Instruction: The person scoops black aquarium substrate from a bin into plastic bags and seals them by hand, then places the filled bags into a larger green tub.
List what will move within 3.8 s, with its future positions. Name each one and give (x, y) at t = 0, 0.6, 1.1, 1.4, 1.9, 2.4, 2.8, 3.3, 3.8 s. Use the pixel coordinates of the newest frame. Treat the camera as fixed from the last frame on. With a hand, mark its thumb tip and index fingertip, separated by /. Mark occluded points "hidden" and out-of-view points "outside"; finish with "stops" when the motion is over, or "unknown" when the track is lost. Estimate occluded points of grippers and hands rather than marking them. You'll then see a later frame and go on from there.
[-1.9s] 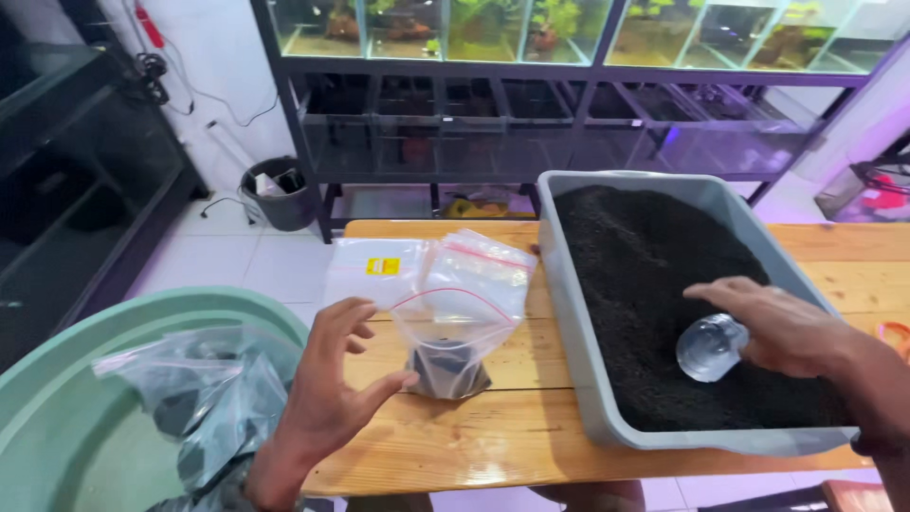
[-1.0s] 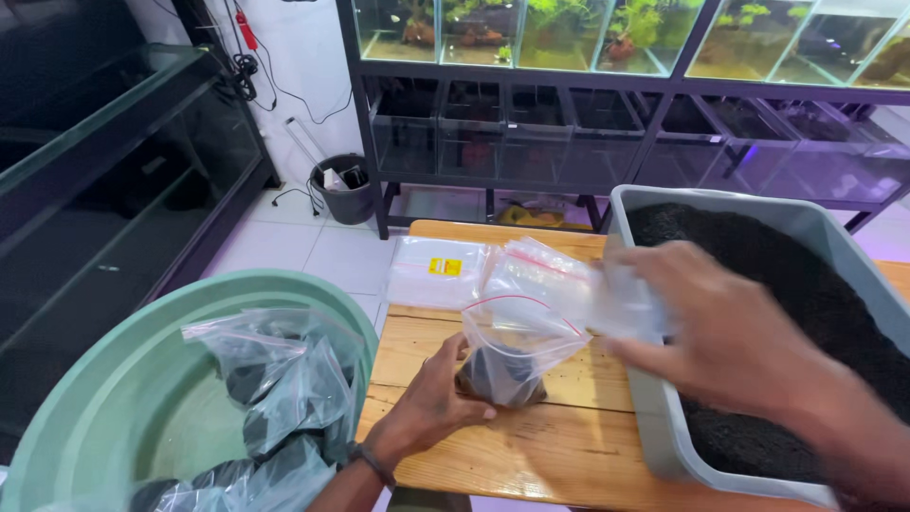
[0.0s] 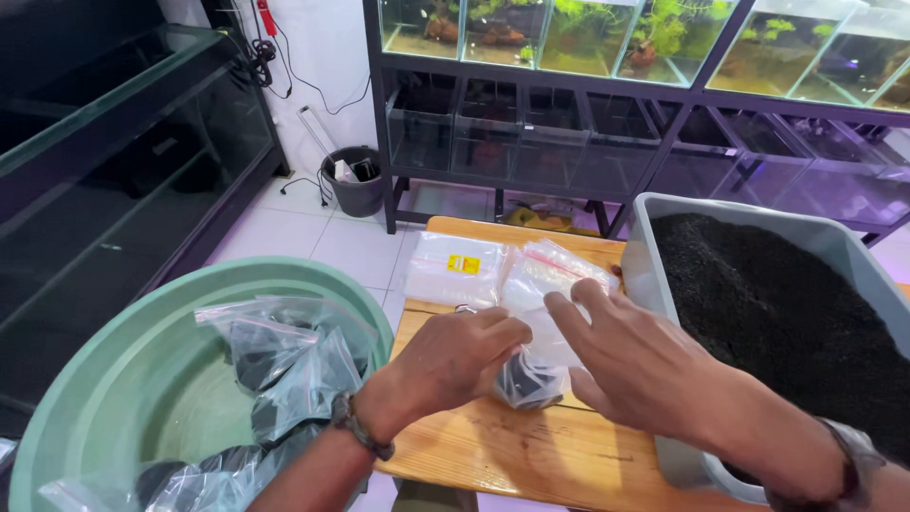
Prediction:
clear zip bag of black substrate: (530, 363) (527, 374) (528, 383) (527, 379) (552, 386) (504, 376) (521, 373) (518, 371) (510, 359)
clear cut-bottle scoop: (555, 336) (542, 353) (548, 377) (545, 386) (577, 398) (538, 386) (564, 386) (575, 379) (619, 385)
left hand: (508, 353)/(519, 343) (518, 345)/(526, 342) (531, 424)/(520, 368) (503, 402)/(507, 365) (513, 373)/(519, 357) (504, 414)/(503, 359) (532, 418)/(526, 350) (503, 362)/(497, 351) (494, 337)/(485, 346)
right hand: (579, 372)/(558, 314) (554, 369)/(542, 332) (584, 390)/(571, 371) (568, 412)/(562, 385) (566, 429)/(578, 378) (519, 406)/(517, 355) (547, 399)/(567, 354) (547, 394)/(572, 348) (582, 402)/(623, 353)

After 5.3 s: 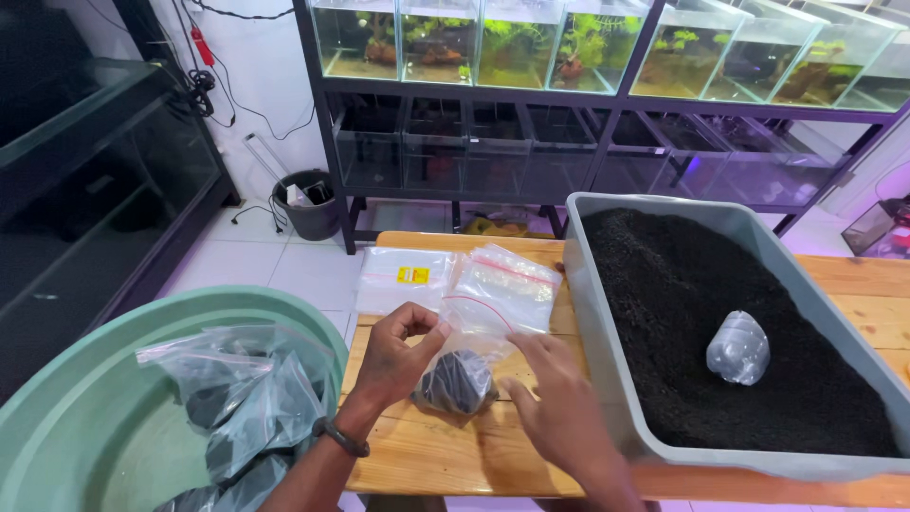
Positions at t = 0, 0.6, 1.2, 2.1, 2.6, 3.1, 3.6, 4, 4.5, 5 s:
left hand: (446, 328)/(437, 333) (432, 314)/(433, 308) (441, 382)/(435, 320) (462, 383)/(467, 356) (450, 315)/(457, 320) (436, 328)/(442, 331) (442, 343)/(445, 335) (456, 342)/(455, 335) (452, 350)/(441, 302) (452, 329)/(449, 324)
right hand: (505, 383)/(506, 338) (513, 336)/(512, 333) (469, 429)/(467, 361) (484, 398)/(482, 356) (511, 336)/(502, 338) (528, 330)/(522, 337) (471, 338)/(472, 342) (473, 341)/(473, 343) (476, 335)/(473, 343) (561, 324)/(558, 321)

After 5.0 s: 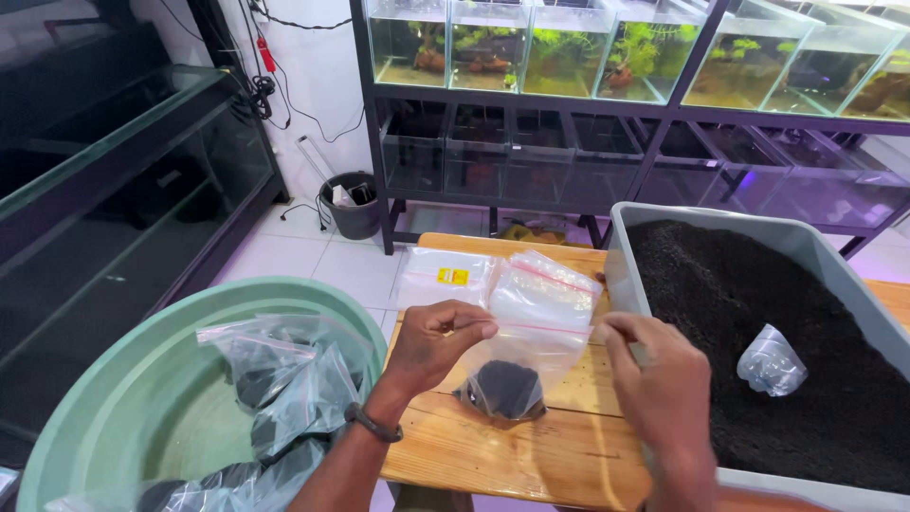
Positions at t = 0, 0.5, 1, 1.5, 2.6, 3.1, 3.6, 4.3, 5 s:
clear zip bag of black substrate: (515, 370) (507, 370) (348, 378) (198, 413) (170, 384) (175, 378) (181, 388) (186, 395) (197, 392)
left hand: (494, 329)/(492, 324) (496, 345)/(498, 351) (330, 351)/(339, 356) (176, 399)/(169, 434) (139, 380)/(144, 379) (150, 380)/(155, 384) (182, 398)/(146, 423) (204, 393)/(188, 380) (402, 332)/(397, 312)
right hand: (606, 332)/(602, 329) (561, 334)/(557, 337) (404, 316)/(400, 323) (240, 359)/(247, 365) (193, 356)/(189, 347) (192, 369)/(195, 336) (245, 377)/(229, 363) (261, 392)/(238, 369) (417, 342)/(410, 315)

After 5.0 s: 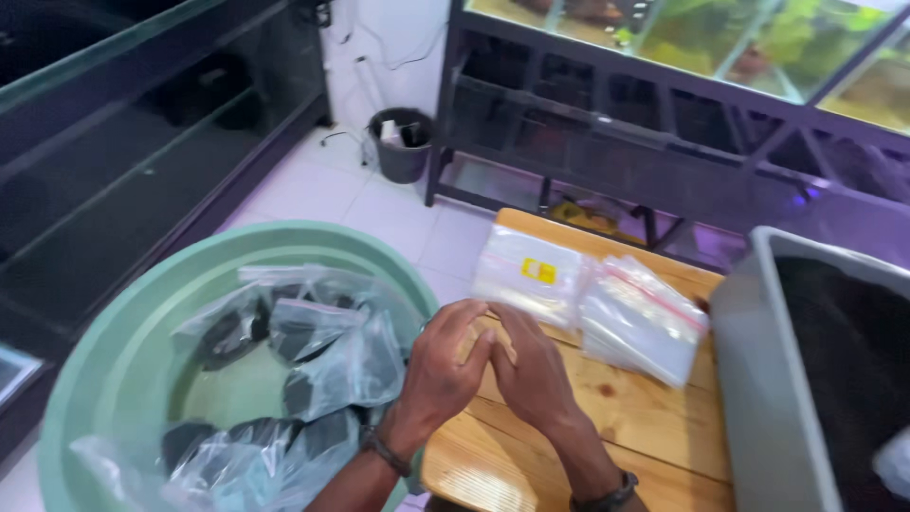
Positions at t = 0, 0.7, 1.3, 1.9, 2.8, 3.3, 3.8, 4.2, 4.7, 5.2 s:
clear zip bag with red seal: hidden (617, 306) (629, 316) (626, 328) (632, 336) (596, 318) (569, 372) (575, 399) (569, 408) (568, 412)
left hand: (487, 330)/(483, 304) (615, 385)/(617, 343) (622, 358)/(618, 335) (622, 332)/(609, 340) (609, 325)/(605, 345) (579, 296)/(585, 297) (627, 397)/(621, 412) (621, 434)/(626, 438) (645, 459)/(630, 467) (630, 448)/(608, 474)
right hand: (495, 340)/(489, 305) (649, 326)/(673, 312) (648, 341)/(668, 347) (637, 343)/(644, 324) (697, 330)/(705, 315) (632, 342)/(633, 350) (635, 424)/(625, 409) (629, 463)/(632, 439) (624, 473)/(620, 454) (645, 464)/(651, 442)

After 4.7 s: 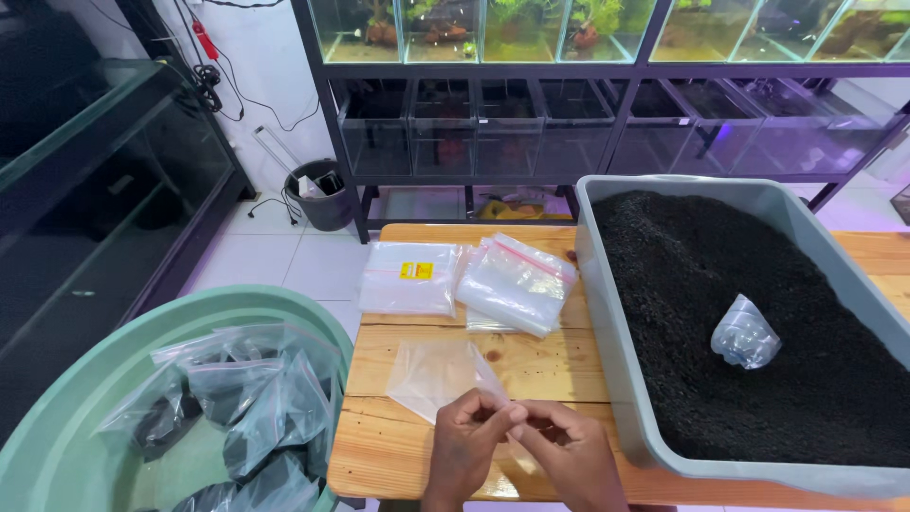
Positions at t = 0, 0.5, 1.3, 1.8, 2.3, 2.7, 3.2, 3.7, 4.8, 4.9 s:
clear cut-bottle scoop: (745, 333) (745, 333) (745, 333) (745, 333) (745, 333) (747, 332) (706, 325) (744, 282) (727, 296) (749, 298)
clear zip bag with red seal: (449, 384) (449, 387) (480, 372) (514, 377) (556, 365) (550, 364) (597, 273) (680, 158) (661, 223) (660, 225)
left hand: (520, 408)/(512, 419) (505, 402)/(488, 431) (490, 380)/(482, 382) (475, 392)/(470, 398) (515, 396)/(541, 385) (526, 362)/(549, 339) (575, 295)/(585, 270) (687, 208)/(724, 168) (681, 274)/(712, 232) (686, 277)/(715, 233)
right hand: (513, 426)/(511, 411) (533, 413)/(538, 392) (521, 410)/(523, 398) (573, 394)/(549, 375) (604, 370)/(612, 388) (754, 306)/(779, 303) (709, 346)/(727, 286) (757, 310)/(756, 268) (718, 328)/(722, 287) (746, 333)/(757, 288)

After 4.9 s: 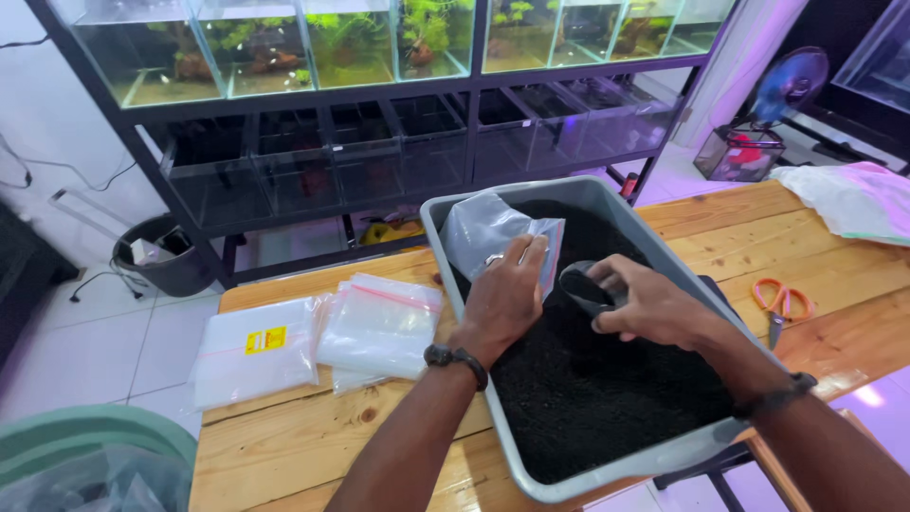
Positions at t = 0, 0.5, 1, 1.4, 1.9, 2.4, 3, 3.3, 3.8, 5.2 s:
clear cut-bottle scoop: (589, 289) (571, 273) (534, 244) (608, 259) (553, 326) (603, 320) (540, 248) (612, 286) (569, 360) (601, 256)
clear zip bag with red seal: (498, 239) (501, 238) (495, 244) (504, 250) (504, 251) (508, 257) (498, 253) (506, 259) stops
left hand: (532, 282)/(546, 237) (528, 284)/(546, 239) (521, 272)/(528, 227) (510, 266)/(511, 223) (511, 266)/(511, 222) (521, 267)/(531, 229) stops
right hand: (588, 326)/(591, 279) (561, 302)/(579, 252) (564, 241)/(551, 220) (634, 288)/(624, 243) (560, 360)/(541, 320) (608, 359)/(593, 313) (561, 274)/(562, 223) (645, 317)/(632, 262) (569, 387)/(558, 352) (613, 294)/(608, 226)

